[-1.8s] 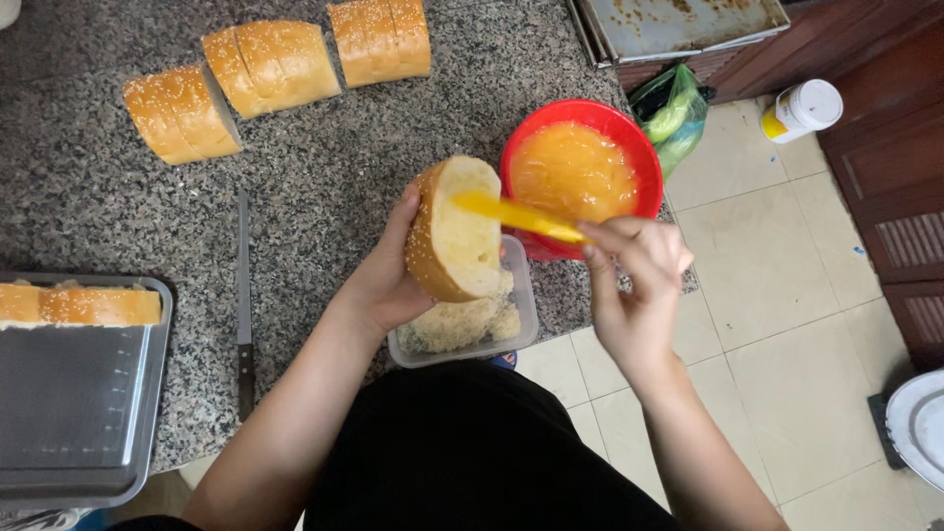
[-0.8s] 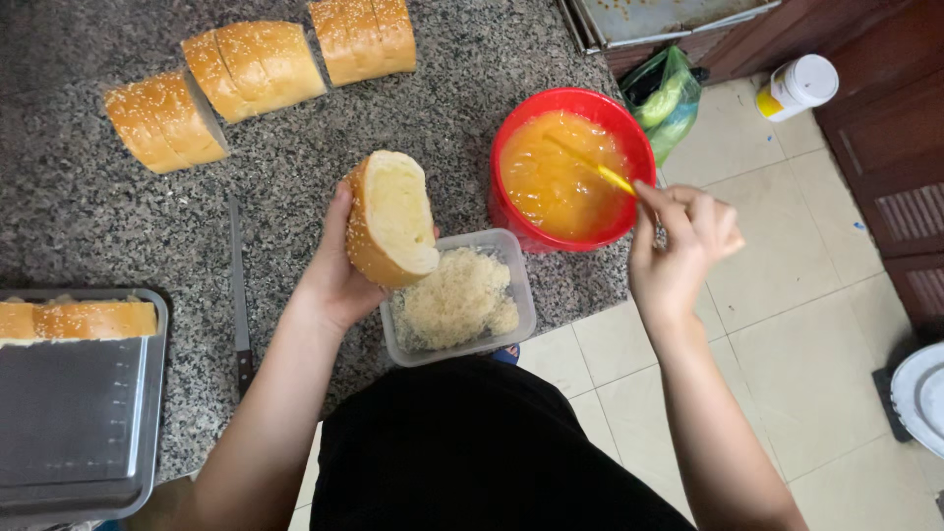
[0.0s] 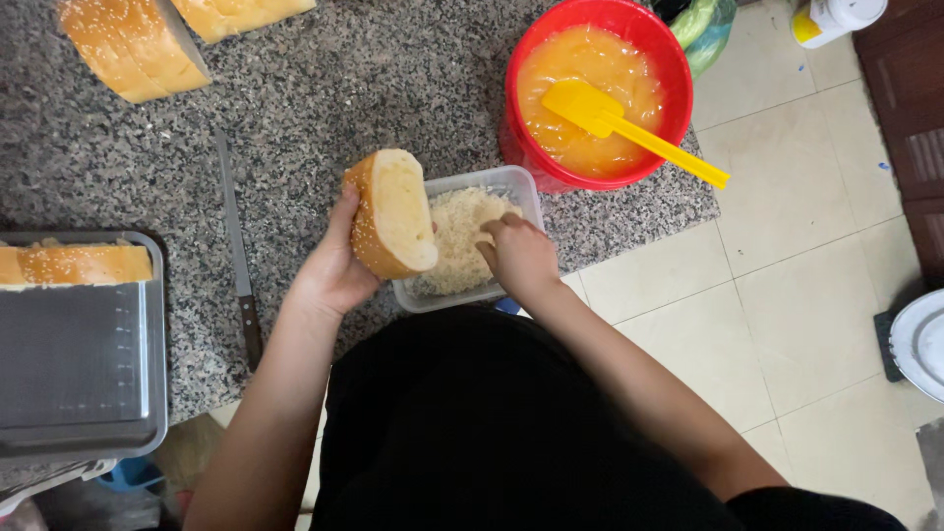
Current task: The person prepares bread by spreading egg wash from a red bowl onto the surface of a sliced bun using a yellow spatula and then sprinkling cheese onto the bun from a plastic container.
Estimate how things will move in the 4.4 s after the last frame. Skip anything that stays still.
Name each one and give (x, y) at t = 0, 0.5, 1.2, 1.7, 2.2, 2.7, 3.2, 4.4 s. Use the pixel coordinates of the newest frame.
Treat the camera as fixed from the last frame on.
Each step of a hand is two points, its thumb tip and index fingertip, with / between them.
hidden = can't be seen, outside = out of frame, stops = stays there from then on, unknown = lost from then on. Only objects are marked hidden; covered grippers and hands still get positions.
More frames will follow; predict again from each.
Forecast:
sesame bread slice: (391, 212) (380, 223) (412, 216) (441, 223) (436, 229) (451, 226) (428, 209) (441, 216)
left hand: (344, 184)/(401, 179) (320, 203)/(397, 187) (342, 192)/(436, 174) (377, 191)/(460, 185) (368, 193)/(470, 184) (390, 193)/(470, 189) (351, 185)/(460, 164) (374, 188)/(462, 182)
right hand: (480, 247)/(485, 235) (487, 240)/(495, 239) (468, 247)/(471, 235) (426, 216)/(426, 202) (459, 170)/(465, 158) (461, 205)/(473, 190) (417, 296)/(413, 276) (425, 236)/(432, 221)

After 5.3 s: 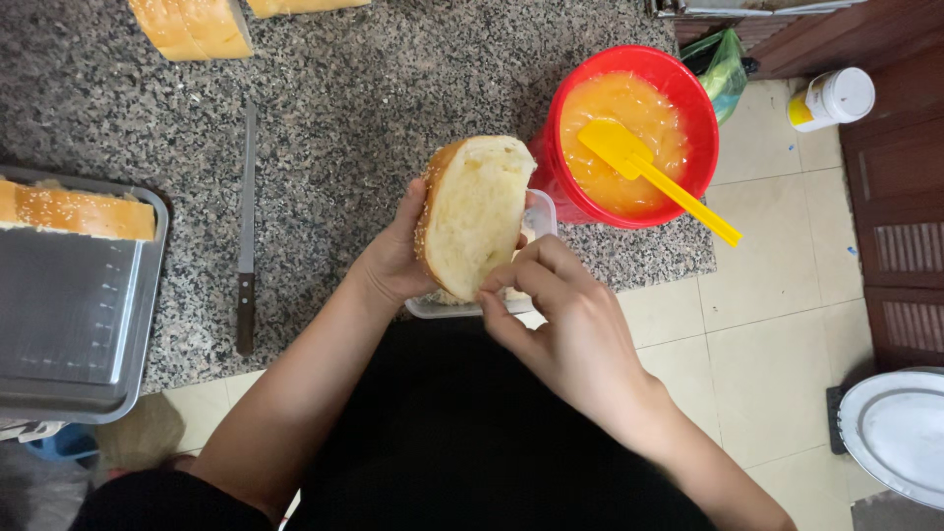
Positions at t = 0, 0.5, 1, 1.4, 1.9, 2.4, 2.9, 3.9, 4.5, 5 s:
sesame bread slice: (475, 215) (479, 215) (470, 213) (479, 214) (477, 210) (474, 214) (477, 214) (482, 232) stops
left hand: (410, 171)/(509, 173) (422, 175)/(503, 178) (406, 170)/(504, 171) (425, 174)/(503, 181) (419, 173)/(504, 173) (410, 170)/(510, 170) (422, 175)/(506, 180) (426, 194)/(497, 202) (423, 194)/(493, 197) (428, 200)/(506, 197)
right hand: (487, 306)/(493, 286) (476, 259)/(492, 243) (496, 309)/(503, 289) (485, 266)/(501, 241) (478, 290)/(476, 265) (492, 266)/(505, 248) (474, 263)/(477, 242) (527, 232)/(516, 210) (521, 235)/(534, 217) (554, 213)/(556, 196)

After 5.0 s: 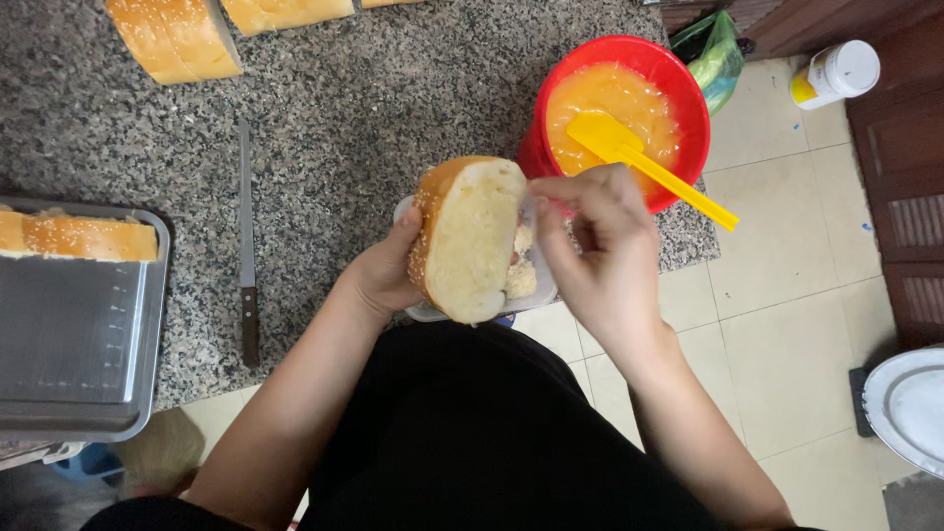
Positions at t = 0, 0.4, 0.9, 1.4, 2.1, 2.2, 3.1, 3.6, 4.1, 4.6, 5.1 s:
sesame bread slice: (466, 237) (390, 214) (405, 222) (417, 225) (440, 230) (440, 229) (490, 210) (457, 246) (394, 221) (381, 220) (386, 221)
left hand: (410, 208)/(491, 198) (336, 190)/(410, 175) (356, 202)/(425, 191) (371, 201)/(435, 191) (393, 203)/(454, 203) (394, 202)/(453, 197) (336, 211)/(401, 155) (443, 208)/(464, 195) (332, 180)/(401, 175) (319, 185)/(388, 178) (328, 186)/(391, 177)
right hand: (534, 212)/(534, 195) (506, 247)/(507, 244) (486, 236)/(491, 235) (490, 218)/(493, 211) (482, 229)/(466, 206) (492, 228)/(485, 209) (574, 215)/(524, 175) (511, 201)/(474, 210) (475, 250)/(478, 242) (461, 261)/(466, 258) (463, 271)/(470, 268)

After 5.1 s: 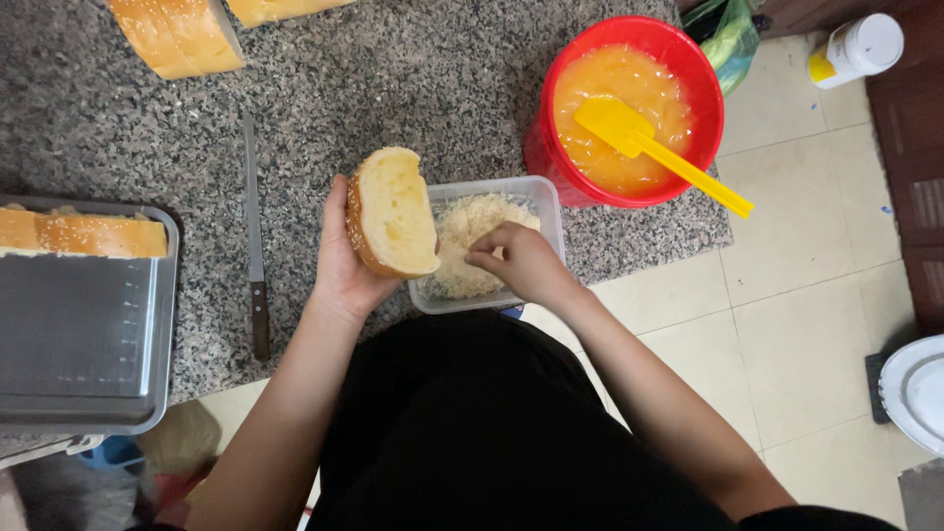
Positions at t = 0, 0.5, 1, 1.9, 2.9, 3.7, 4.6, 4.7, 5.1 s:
sesame bread slice: (392, 212) (421, 211) (451, 227) (457, 232) (459, 229) (448, 219) (397, 198) (401, 199) (405, 196)
left hand: (334, 178)/(397, 168) (366, 172)/(432, 167) (400, 176)/(471, 171) (406, 178)/(478, 178) (407, 175)/(482, 171) (388, 164)/(472, 164) (329, 161)/(410, 151) (335, 160)/(413, 151) (341, 160)/(418, 150)
right hand: (472, 262)/(479, 259) (495, 247)/(498, 239) (470, 222)/(480, 195) (484, 225)/(491, 201) (464, 266)/(473, 234) (449, 254)/(451, 233) (497, 252)/(507, 251) (496, 263)/(506, 249) (519, 232)/(520, 230)

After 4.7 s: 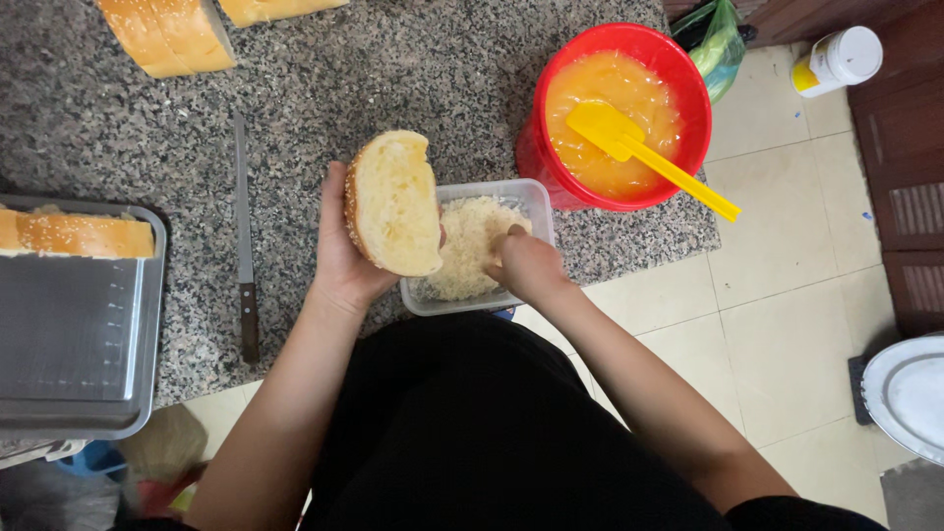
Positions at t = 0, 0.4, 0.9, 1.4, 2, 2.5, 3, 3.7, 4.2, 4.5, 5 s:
sesame bread slice: (394, 202) (398, 200) (400, 202) (400, 203) (410, 205) (410, 204) (411, 205) (415, 209) (418, 212) (424, 218) (426, 217)
left hand: (328, 163)/(406, 155) (334, 163)/(412, 154) (340, 164)/(414, 156) (341, 165)/(415, 158) (351, 163)/(428, 159) (347, 157)/(428, 147) (347, 158)/(428, 150) (350, 158)/(431, 153) (355, 162)/(436, 156) (362, 168)/(443, 165) (366, 166)/(441, 161)
right hand: (488, 267)/(498, 253) (511, 236)/(512, 234) (507, 242)/(512, 240) (500, 239)/(503, 240) (488, 241)/(492, 235) (447, 275)/(447, 256) (450, 250)/(456, 238) (447, 236)/(456, 218) (440, 237)/(451, 215) (428, 215)/(434, 203) (424, 211)/(421, 192)

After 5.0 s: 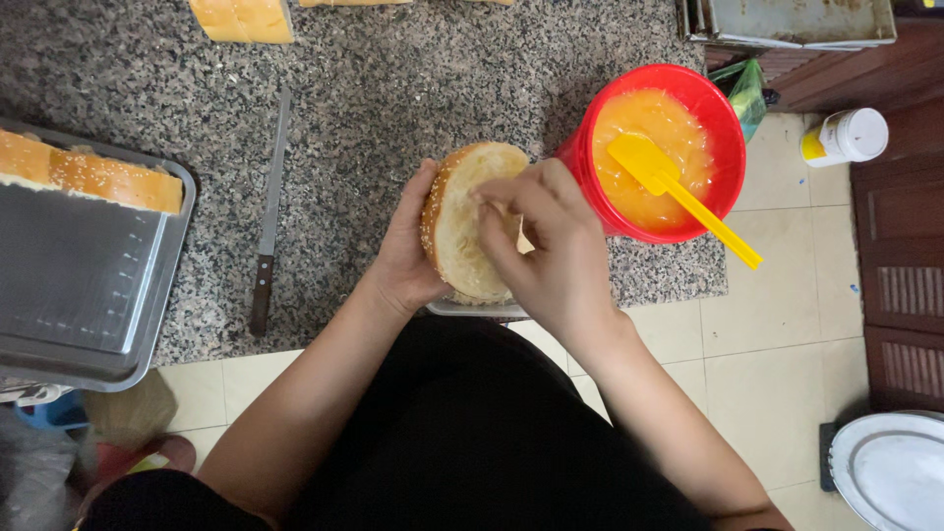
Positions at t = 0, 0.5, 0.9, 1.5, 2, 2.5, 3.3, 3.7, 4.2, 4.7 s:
sesame bread slice: (474, 218) (469, 210) (464, 206) (460, 200) (462, 197) (460, 186) (464, 190) (464, 189) (468, 201) (472, 211)
left hand: (425, 159)/(498, 166) (418, 154)/(494, 162) (410, 151)/(491, 158) (405, 146)/(485, 150) (409, 143)/(488, 146) (406, 138)/(486, 138) (413, 139)/(493, 144) (411, 141)/(487, 143) (417, 150)/(491, 150) (423, 158)/(495, 164)
right hand: (488, 210)/(490, 192) (511, 258)/(517, 234) (493, 283)/(503, 265) (512, 271)/(501, 255) (488, 277)/(505, 261) (498, 287)/(500, 248) (506, 267)/(549, 229) (528, 272)/(552, 243) (527, 283)/(520, 246) (508, 273)/(509, 220)

